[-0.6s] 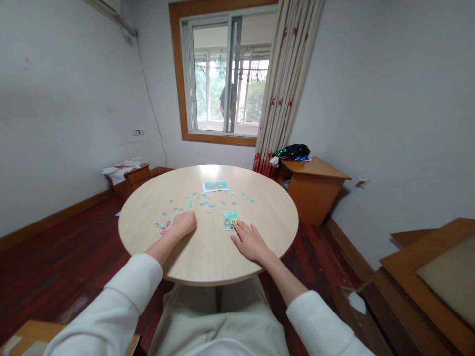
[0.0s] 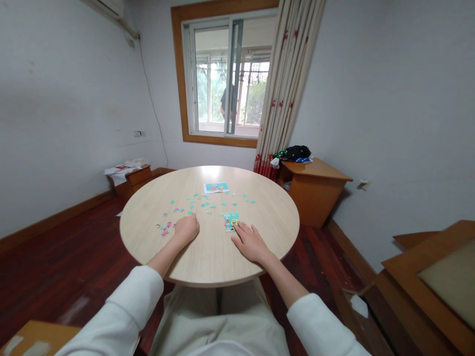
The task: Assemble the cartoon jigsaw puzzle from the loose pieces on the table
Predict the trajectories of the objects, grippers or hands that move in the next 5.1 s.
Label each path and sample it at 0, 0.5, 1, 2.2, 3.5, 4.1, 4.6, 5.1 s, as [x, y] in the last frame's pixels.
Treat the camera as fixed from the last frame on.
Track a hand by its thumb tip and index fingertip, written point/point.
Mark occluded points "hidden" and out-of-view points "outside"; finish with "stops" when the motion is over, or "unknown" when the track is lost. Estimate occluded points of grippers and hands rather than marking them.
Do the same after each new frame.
right hand: [233, 237]/[233, 225] [233, 237]/[233, 225] [233, 237]/[233, 225] [242, 230]/[245, 229] [245, 231]/[248, 223] [245, 231]/[247, 227] stops

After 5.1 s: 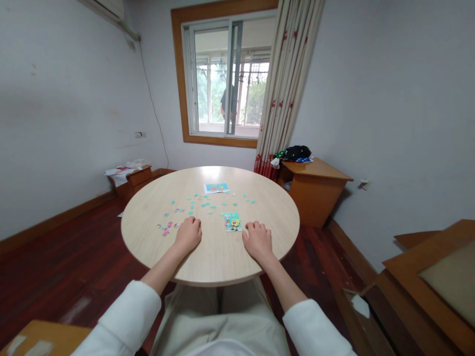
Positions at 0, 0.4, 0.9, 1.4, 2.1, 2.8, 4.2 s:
left hand: [197, 227]/[199, 227] [198, 242]/[195, 231] [187, 250]/[181, 240] [190, 246]/[179, 236] [209, 225]/[198, 216] [211, 221]/[200, 213] [210, 221]/[205, 212]
right hand: [245, 231]/[247, 229] [244, 232]/[246, 229] [243, 232]/[245, 229] [243, 232]/[245, 229] [243, 232]/[245, 229] [244, 231]/[245, 228] [246, 216]/[246, 210]

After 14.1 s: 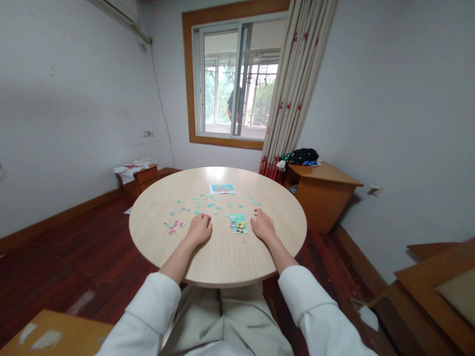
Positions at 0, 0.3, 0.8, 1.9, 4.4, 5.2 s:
left hand: [210, 223]/[210, 220] [210, 224]/[211, 220] [210, 224]/[211, 222] [174, 214]/[179, 213] [211, 206]/[212, 202] [190, 199]/[191, 197]
right hand: [253, 219]/[254, 212] [253, 219]/[252, 216] [252, 219]/[252, 216] [252, 219]/[252, 216] [262, 209]/[258, 207] [254, 200]/[253, 195]

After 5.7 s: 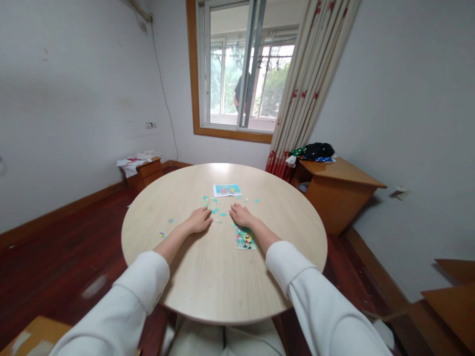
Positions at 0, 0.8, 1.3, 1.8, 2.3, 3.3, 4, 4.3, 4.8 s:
loose teal puzzle pieces: [218, 211] [213, 210] [206, 210] [201, 211] [205, 218] [203, 214] [198, 227] [199, 233] [196, 235]
loose pink puzzle pieces: [173, 237] [173, 237] hidden hidden hidden [188, 234] [190, 231] [188, 231] [181, 241]
left hand: [213, 219]/[213, 216] [190, 209]/[191, 208] [184, 230]/[177, 221] [197, 223]/[192, 214] [200, 227]/[200, 217] [182, 209]/[184, 207] [188, 240]/[188, 227] [181, 238]/[185, 228] [170, 239]/[179, 235]
right hand: [231, 213]/[234, 207] [240, 204]/[242, 199] [212, 212]/[220, 203] [203, 205]/[206, 199] [195, 204]/[198, 198] [206, 201]/[207, 206] [194, 220]/[199, 210] [190, 216]/[195, 207] [189, 227]/[194, 216]

